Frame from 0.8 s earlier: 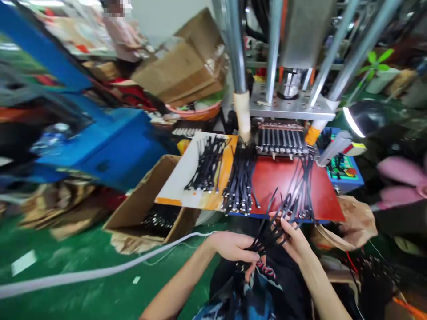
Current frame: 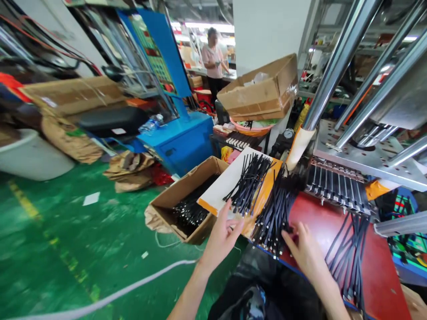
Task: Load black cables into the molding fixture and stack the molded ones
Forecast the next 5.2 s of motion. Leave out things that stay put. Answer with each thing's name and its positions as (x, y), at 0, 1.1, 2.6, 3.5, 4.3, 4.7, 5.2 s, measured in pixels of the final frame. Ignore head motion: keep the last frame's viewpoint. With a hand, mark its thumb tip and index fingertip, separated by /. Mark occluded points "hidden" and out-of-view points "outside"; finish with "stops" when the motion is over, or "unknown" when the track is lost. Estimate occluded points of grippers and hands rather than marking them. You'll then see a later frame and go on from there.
pair of flat black cables: hidden (323, 254) (313, 222) (312, 172) (313, 174) (309, 171) (310, 183)
right hand: (282, 226)/(288, 224) outside (306, 245)/(310, 260) (318, 170)/(318, 177) (322, 174)/(321, 170) (329, 179)/(320, 170) (327, 165)/(322, 161)

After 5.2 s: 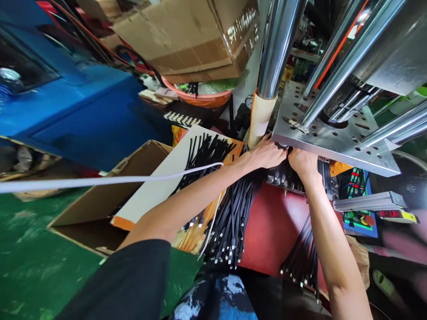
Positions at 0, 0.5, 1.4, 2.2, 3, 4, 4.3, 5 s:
pair of flat black cables: (275, 169) (281, 163) (281, 163) (281, 163) (281, 163) hidden hidden hidden
pair of flat black cables: hidden hidden (277, 241) (298, 280) (293, 279) (296, 167) (290, 161) (292, 161)
left hand: (285, 151)/(283, 151) (245, 270)/(257, 259) (281, 272)/(278, 275) (304, 287)/(303, 286) (321, 278)/(310, 282) (287, 155)/(290, 147) (283, 190)/(291, 182) (284, 186)/(290, 180)
right hand: (293, 146)/(289, 141) (245, 236)/(248, 235) (297, 263)/(300, 273) outside (291, 288)/(280, 283) (302, 175)/(307, 185) (292, 159)/(293, 166) (294, 160)/(293, 157)

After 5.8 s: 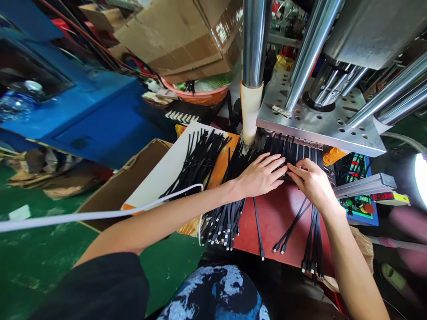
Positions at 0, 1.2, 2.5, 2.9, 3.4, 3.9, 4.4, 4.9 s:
pair of flat black cables: (258, 227) (258, 227) (258, 227) (258, 227) (257, 212) (269, 218) (279, 240) (270, 241)
left hand: (282, 183)/(286, 169) (289, 140)/(284, 144) (281, 186)/(287, 170) (283, 186)/(288, 169) (249, 280)/(254, 260) (276, 249)/(276, 250) (282, 281)/(279, 292) (292, 227)/(287, 230)
right hand: (291, 173)/(286, 166) (293, 171)/(286, 161) (298, 150)/(293, 137) (299, 140)/(297, 137) (260, 246)/(258, 253) (293, 236)/(291, 245) (286, 243)/(276, 241) (274, 250)/(265, 242)

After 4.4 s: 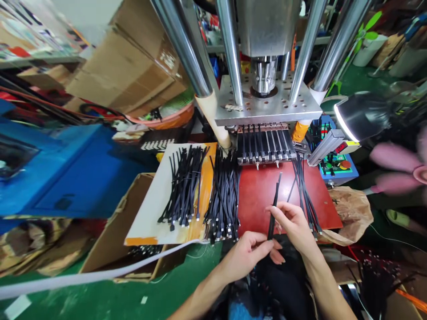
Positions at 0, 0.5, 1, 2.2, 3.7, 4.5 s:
pair of flat black cables: (274, 213) (263, 216) (261, 212) (269, 139) (272, 140) (268, 142)
left hand: (277, 240)/(282, 252) (266, 192)/(267, 198) (272, 189)/(265, 195) (266, 162)/(272, 155) (267, 145)/(269, 131) (255, 212)/(256, 207)
right hand: (273, 210)/(269, 214) (267, 221)/(260, 218) (263, 207)/(258, 211) (266, 131)/(273, 138) (275, 141)/(273, 134) (277, 252)/(286, 258)

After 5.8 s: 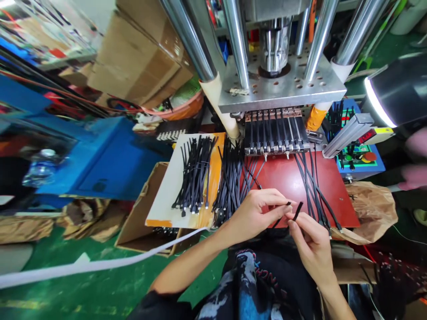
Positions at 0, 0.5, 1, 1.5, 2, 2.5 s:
pair of flat black cables: (288, 213) (284, 201) (291, 132) (296, 131) (297, 128) (299, 128)
left hand: (297, 209)/(299, 214) (298, 190)/(296, 197) (281, 124)/(281, 124) (290, 152)/(295, 143) (301, 147)/(297, 129) (294, 119)/(293, 109)
right hand: (289, 225)/(281, 222) (280, 207)/(281, 217) (299, 144)/(311, 155) (291, 126)/(295, 129) (309, 135)/(296, 126) (297, 112)/(289, 104)

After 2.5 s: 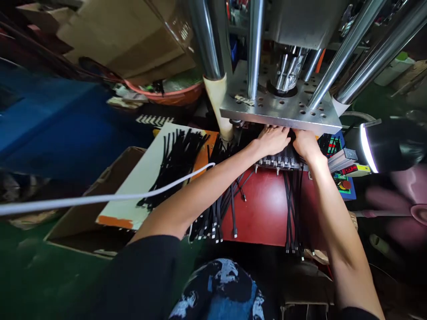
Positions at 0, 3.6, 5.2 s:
left hand: (290, 140)/(290, 131) (316, 250)/(315, 246) unknown
right hand: (294, 134)/(287, 124) (329, 253)/(334, 247) (220, 196)/(230, 183)

